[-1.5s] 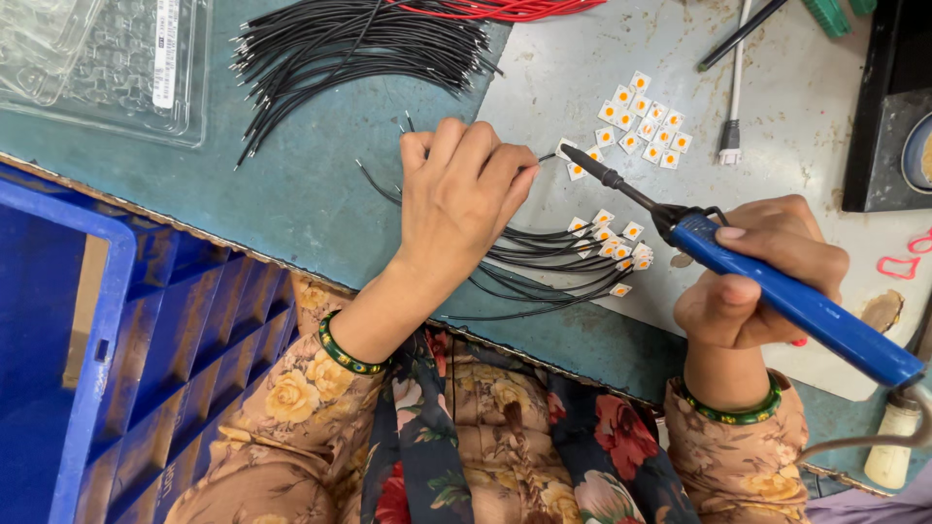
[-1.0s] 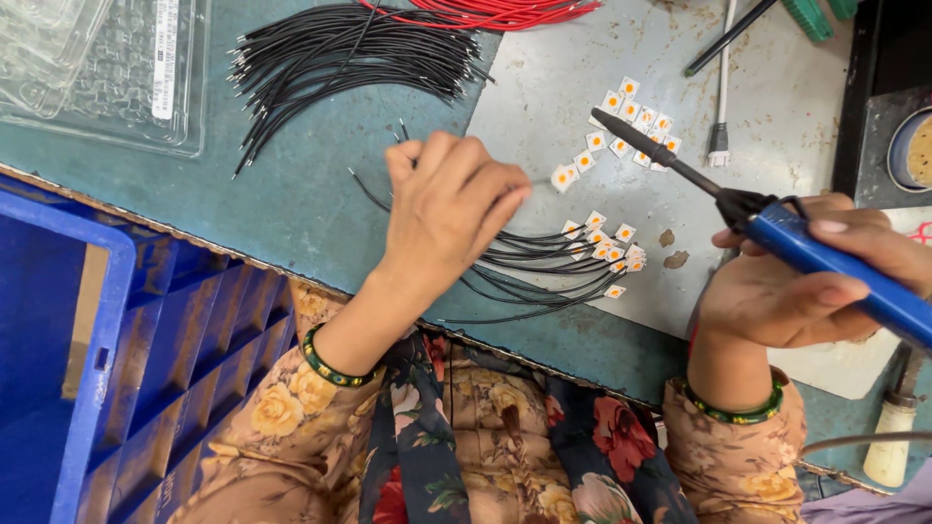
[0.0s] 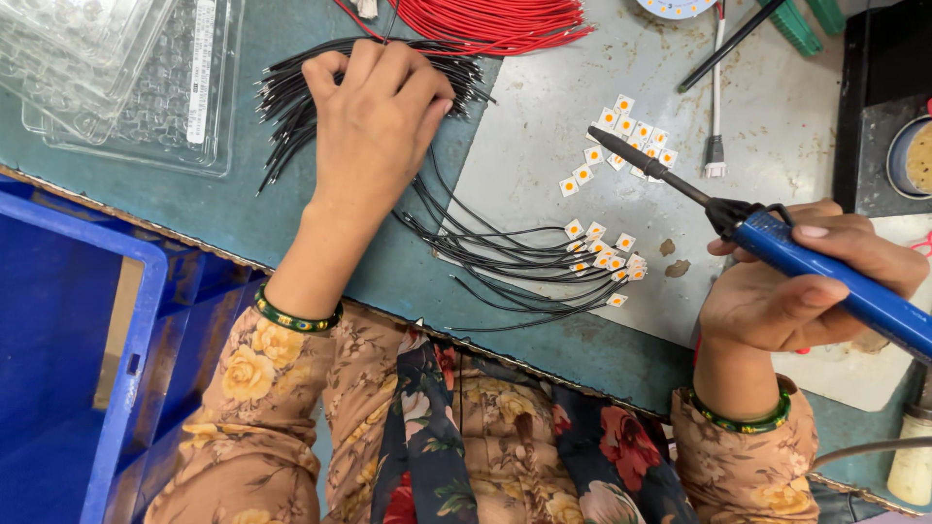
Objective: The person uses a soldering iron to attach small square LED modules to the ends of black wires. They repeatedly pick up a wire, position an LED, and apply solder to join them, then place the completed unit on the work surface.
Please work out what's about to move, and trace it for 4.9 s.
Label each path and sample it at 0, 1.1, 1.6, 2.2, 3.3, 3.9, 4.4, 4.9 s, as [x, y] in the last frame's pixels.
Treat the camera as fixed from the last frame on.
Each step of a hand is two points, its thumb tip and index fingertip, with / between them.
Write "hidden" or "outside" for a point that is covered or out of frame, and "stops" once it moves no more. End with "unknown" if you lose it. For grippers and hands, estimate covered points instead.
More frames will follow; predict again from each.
blue soldering iron: [786, 250] [746, 270] [731, 272] [728, 272] [723, 279] [726, 282] [722, 278] [710, 282]
black wire: [393, 80] [486, 167] [483, 167] stops
left hand: [437, 105]/[436, 101] [543, 176]/[545, 170] [534, 174]/[544, 169] [533, 173]/[545, 169] [539, 175]/[542, 171] [538, 174]/[544, 171] [538, 174]/[544, 171] [528, 177]/[544, 168]
right hand: [820, 290]/[831, 233] [771, 306]/[788, 259] [736, 291]/[754, 250] [730, 292]/[751, 253] [727, 296]/[749, 261] [732, 303]/[753, 265] [724, 299]/[745, 261] [704, 295]/[731, 258]

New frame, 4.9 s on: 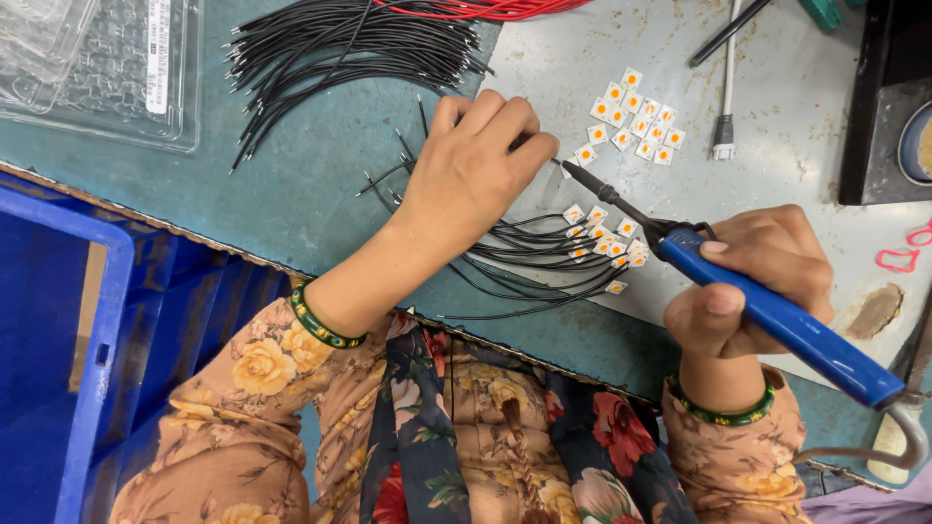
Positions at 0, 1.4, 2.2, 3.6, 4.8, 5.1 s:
blue soldering iron: [721, 274] [724, 274] [770, 261] [886, 241] stops
black wire: [476, 156] [475, 158] [477, 157] [532, 206] [529, 222] [529, 222]
square white LED module: [566, 167] [566, 167] [566, 167] [624, 207] [615, 213] [615, 213]
left hand: [526, 160]/[543, 151] [537, 157]/[540, 154] [536, 156]/[540, 152] [595, 225]/[606, 201] [406, 68]/[403, 29] [396, 51]/[389, 38]
right hand: [717, 288]/[742, 248] [726, 291]/[742, 252] [792, 298]/[810, 253] outside/[919, 217] stops

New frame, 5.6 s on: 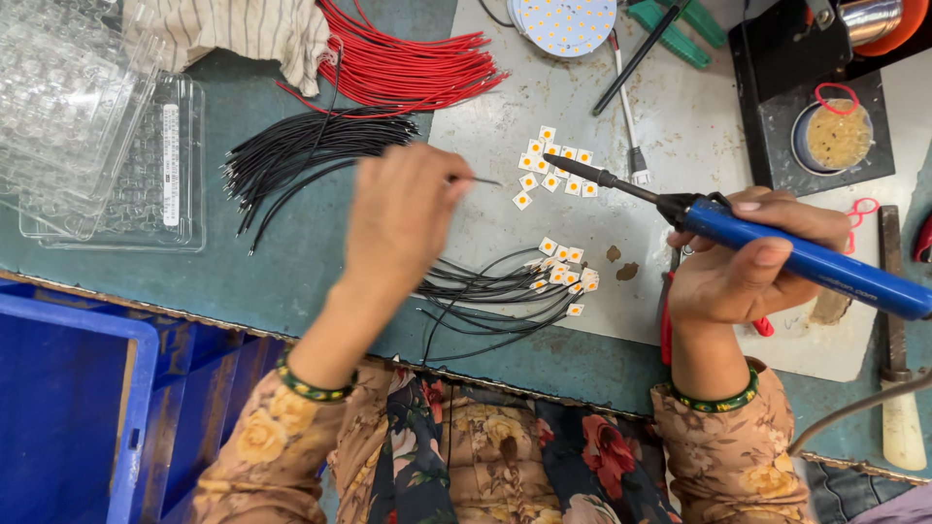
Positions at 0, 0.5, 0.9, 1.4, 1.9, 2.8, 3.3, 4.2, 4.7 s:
blue soldering iron: [743, 236] [740, 235] [726, 248] [663, 255] [669, 261] [661, 256] [639, 260] [628, 259] [727, 291]
black wire: [408, 178] [432, 181] [432, 201] [432, 211] [431, 215] stops
left hand: [465, 184]/[457, 172] [504, 185]/[498, 171] [497, 200]/[492, 193] [488, 204]/[479, 193] [485, 204]/[479, 192] stops
right hand: [775, 250]/[774, 210] [777, 248]/[781, 211] [765, 271]/[773, 238] [682, 273]/[705, 243] [697, 271]/[715, 248] [685, 265]/[705, 249] [644, 276]/[691, 252] [640, 275]/[678, 249] [794, 358]/[781, 289]

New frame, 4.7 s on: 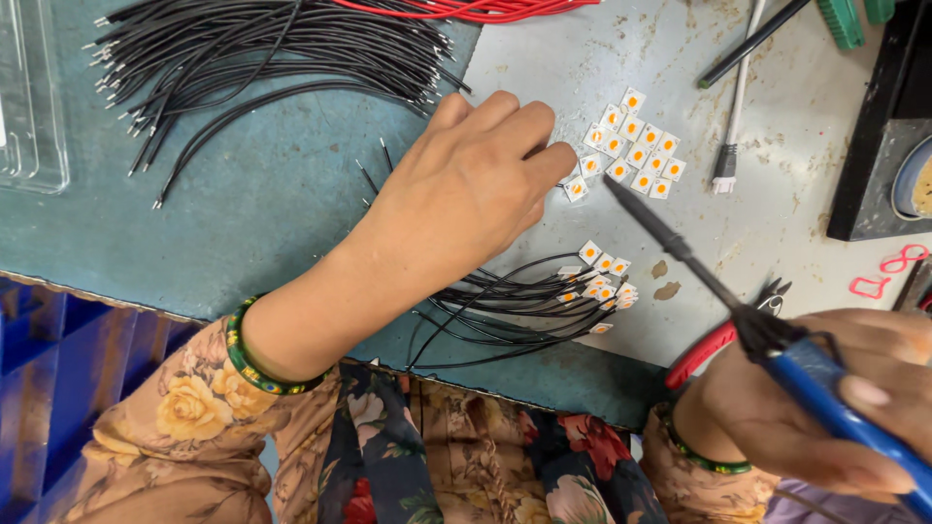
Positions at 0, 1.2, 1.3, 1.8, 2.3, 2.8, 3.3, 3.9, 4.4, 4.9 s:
blue soldering iron: [808, 371] [899, 314] [920, 310] outside outside outside outside outside outside outside
black wire: [463, 192] [476, 199] [478, 202] [502, 216] [520, 234] hidden hidden hidden hidden hidden
square white LED module: [577, 189] [597, 198] [596, 211] [627, 221] [613, 227] stops
left hand: [538, 191]/[553, 174] [556, 205]/[561, 189] [557, 215]/[561, 199] [594, 243]/[582, 229] [521, 157]/[531, 115] [667, 168]/[707, 163] [606, 101]/[641, 76] [678, 56]/[685, 40] [740, 34]/outside outside
right hand: [873, 479]/[879, 396] outside outside outside outside outside outside outside outside outside

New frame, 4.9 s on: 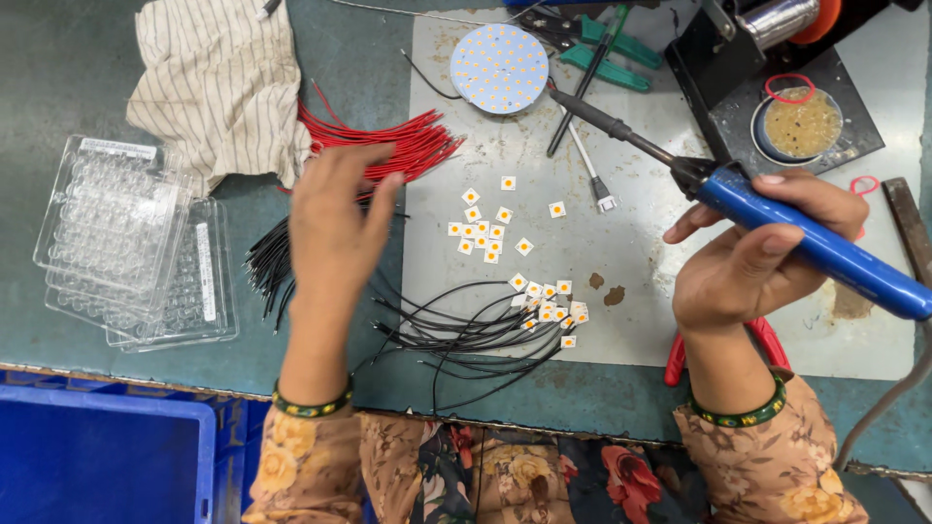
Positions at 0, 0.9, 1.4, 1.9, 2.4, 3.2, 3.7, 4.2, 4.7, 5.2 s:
blue soldering iron: [750, 210] [725, 201] [714, 202] [655, 240] [573, 252] [692, 260] [728, 257] [674, 257] [688, 255] [688, 259]
black wire: hidden hidden [333, 238] [383, 258] [384, 292] [395, 290] stops
left hand: [398, 177]/[383, 150] [381, 228]/[377, 208] [372, 235]/[367, 227] [441, 254]/[437, 245] [447, 275]/[434, 265] [445, 270]/[440, 264] [440, 275]/[439, 268] [440, 274]/[437, 270] [443, 269]/[438, 267] [442, 266]/[436, 267]
right hand: [781, 240]/[783, 187] [759, 230]/[757, 186] [740, 231]/[741, 182] [668, 247]/[684, 209] [584, 269]/[613, 228] [761, 290]/[721, 262] [808, 278]/[751, 248] [731, 286]/[702, 261] [749, 288]/[725, 266] unknown

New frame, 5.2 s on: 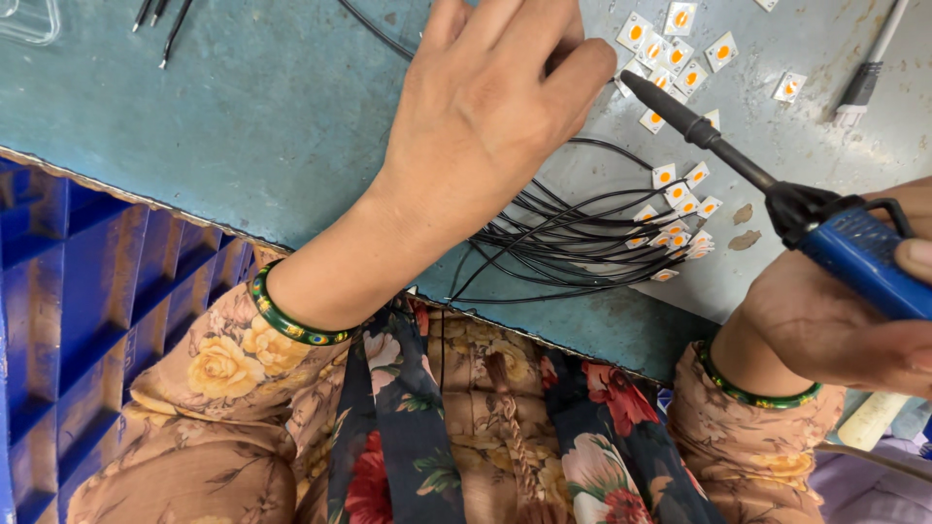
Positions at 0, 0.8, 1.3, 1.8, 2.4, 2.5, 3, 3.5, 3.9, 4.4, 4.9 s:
blue soldering iron: [860, 252] [853, 258] [890, 254] outside outside outside outside outside outside outside outside
black wire: [451, 77] [443, 81] [443, 78] [460, 60] [575, 85] [567, 80] hidden hidden hidden hidden hidden
square white LED module: [629, 79] [629, 79] [625, 77] [604, 80] [649, 113] [647, 113] [647, 113] [647, 113] [647, 113] hidden hidden
left hand: [568, 80]/[569, 83] [562, 81]/[567, 79] [567, 84]/[569, 78] [582, 109]/[585, 90] [666, 106]/[679, 83] [636, 102]/[648, 75] [659, 79]/[687, 43] [623, 22]/outside [575, 34]/outside [640, 84]/[654, 18] outside

